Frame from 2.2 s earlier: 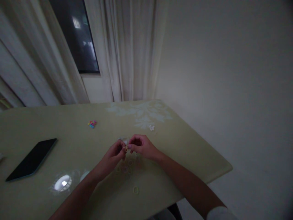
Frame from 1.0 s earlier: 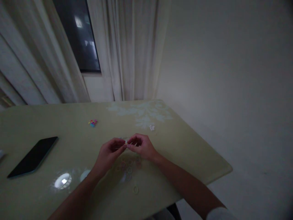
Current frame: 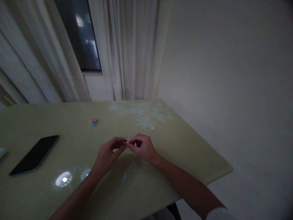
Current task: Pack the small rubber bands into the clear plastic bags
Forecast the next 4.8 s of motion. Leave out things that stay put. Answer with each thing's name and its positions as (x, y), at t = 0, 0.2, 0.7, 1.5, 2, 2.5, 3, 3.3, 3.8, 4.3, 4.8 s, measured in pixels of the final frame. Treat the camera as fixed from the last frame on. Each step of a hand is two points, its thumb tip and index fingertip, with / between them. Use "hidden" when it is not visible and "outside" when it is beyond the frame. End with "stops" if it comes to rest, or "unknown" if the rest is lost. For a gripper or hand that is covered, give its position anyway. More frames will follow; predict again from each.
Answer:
bunch of yellow rubber bands: (127, 144) (129, 143) (130, 142) (127, 143) (129, 141) (130, 141) (128, 143) (128, 142) (127, 135) stops
left hand: (126, 146)/(126, 144) (123, 153)/(125, 156) (122, 153)/(123, 157) (128, 144)/(127, 143) (119, 162)/(119, 163) (123, 155)/(121, 157) (127, 144)/(127, 143) (127, 144)/(128, 143) (113, 155)/(113, 158) (110, 166)/(111, 167) (116, 157)/(115, 159)
right hand: (126, 145)/(128, 144) (128, 143)/(130, 143) (129, 142)/(131, 141) (127, 144)/(129, 144) (129, 142)/(131, 142) (129, 143)/(131, 142) (128, 145)/(130, 145) (127, 145)/(128, 144) (129, 137)/(129, 137) (128, 137)/(126, 138) (127, 138)/(127, 140)

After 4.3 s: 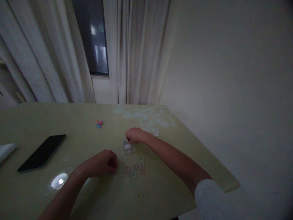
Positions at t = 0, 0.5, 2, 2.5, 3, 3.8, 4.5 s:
left hand: (113, 171)/(114, 171) (120, 161)/(119, 164) (124, 164)/(126, 166) (125, 166)/(126, 167) (124, 159)/(123, 162) (132, 165)/(133, 168) (131, 164)/(132, 167)
right hand: (132, 141)/(129, 142) (131, 142)/(131, 144) (131, 139)/(130, 139) (132, 138)/(130, 136) (137, 151)/(137, 151) (142, 166)/(140, 165) (140, 164)/(138, 162)

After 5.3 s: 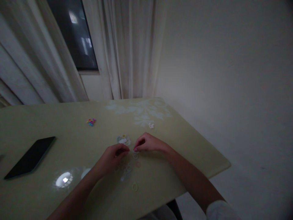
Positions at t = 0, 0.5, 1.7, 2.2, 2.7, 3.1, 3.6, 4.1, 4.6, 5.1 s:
bunch of purple rubber bands: (135, 151) (132, 148) (130, 144) (131, 143) (133, 141) (132, 144) (130, 145) (129, 145) (132, 140) (133, 139)
left hand: (128, 151)/(129, 152) (132, 148)/(130, 149) (130, 145)/(130, 143) (127, 151)/(129, 151) (124, 163)/(126, 166) (128, 150)/(125, 153) (129, 146)/(128, 147) (132, 148)/(130, 146) (115, 151)/(116, 155) (117, 154)/(115, 159)
right hand: (134, 151)/(134, 151) (131, 148)/(132, 147) (129, 143)/(131, 143) (130, 142)/(132, 142) (132, 141)/(132, 140) (131, 144)/(132, 143) (128, 146)/(130, 144) (128, 145)/(128, 144) (131, 139)/(131, 139) (132, 139)/(132, 140)

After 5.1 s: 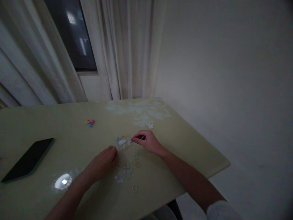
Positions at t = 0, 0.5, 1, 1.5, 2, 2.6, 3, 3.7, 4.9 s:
bunch of purple rubber bands: (132, 140) (133, 140) (133, 140) (133, 140) (136, 146) (137, 145) (136, 143) (119, 142) hidden
bunch of pink rubber bands: hidden hidden (122, 161) (125, 163) (127, 162) (127, 163) (128, 163) (129, 161) (127, 154)
left hand: (117, 155)/(115, 160) (120, 158)/(122, 159) (120, 161)/(123, 164) (123, 164)/(126, 166) (125, 163)/(128, 165) (126, 163)/(129, 165) (125, 163)/(129, 165) (125, 163)/(130, 164) (127, 154)/(128, 151)
right hand: (132, 139)/(131, 140) (133, 139)/(132, 139) (132, 139)/(131, 140) (132, 140)/(131, 140) (136, 146)/(135, 146) (136, 145)/(135, 146) (135, 143)/(134, 143) (121, 142)/(119, 141) (138, 152)/(138, 152)

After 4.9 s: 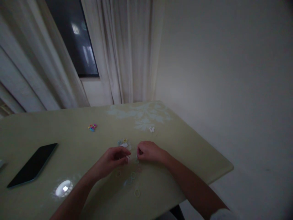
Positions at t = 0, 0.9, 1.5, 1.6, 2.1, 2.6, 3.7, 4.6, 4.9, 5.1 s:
bunch of pink rubber bands: (129, 158) (129, 154) (124, 148) (118, 144) (118, 144) (127, 147) (127, 148) (129, 147) (130, 146) (124, 146)
left hand: (129, 158)/(130, 155) (131, 154)/(130, 153) (125, 148)/(126, 147) (121, 144)/(120, 142) (120, 143)/(120, 142) (126, 151)/(127, 146) (127, 149)/(127, 145) (125, 146)/(128, 141) (123, 148)/(121, 136) (124, 152)/(123, 138)
right hand: (140, 156)/(139, 156) (129, 155)/(131, 153) (126, 149)/(126, 151) (121, 165)/(122, 163) (123, 163)/(125, 162) (129, 148)/(130, 149) (127, 151)/(126, 148) (128, 149)/(129, 148) (129, 148)/(128, 147) (124, 147)/(124, 147)

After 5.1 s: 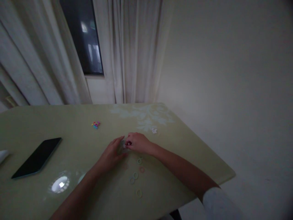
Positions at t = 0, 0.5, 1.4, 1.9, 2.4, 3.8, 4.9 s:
bunch of green rubber bands: hidden hidden (140, 157) (139, 160) (137, 163) (132, 150) (133, 150)
left hand: (126, 151)/(125, 137) (126, 150)/(127, 141) (132, 173)/(135, 177) (132, 170)/(134, 173) (132, 174)/(135, 178) (135, 150)/(131, 148) (134, 152)/(130, 150)
right hand: (126, 147)/(126, 147) (127, 148)/(126, 150) (142, 159)/(141, 158) (140, 162)/(138, 160) (138, 164)/(139, 161) (133, 151)/(131, 148) (134, 151)/(131, 149)

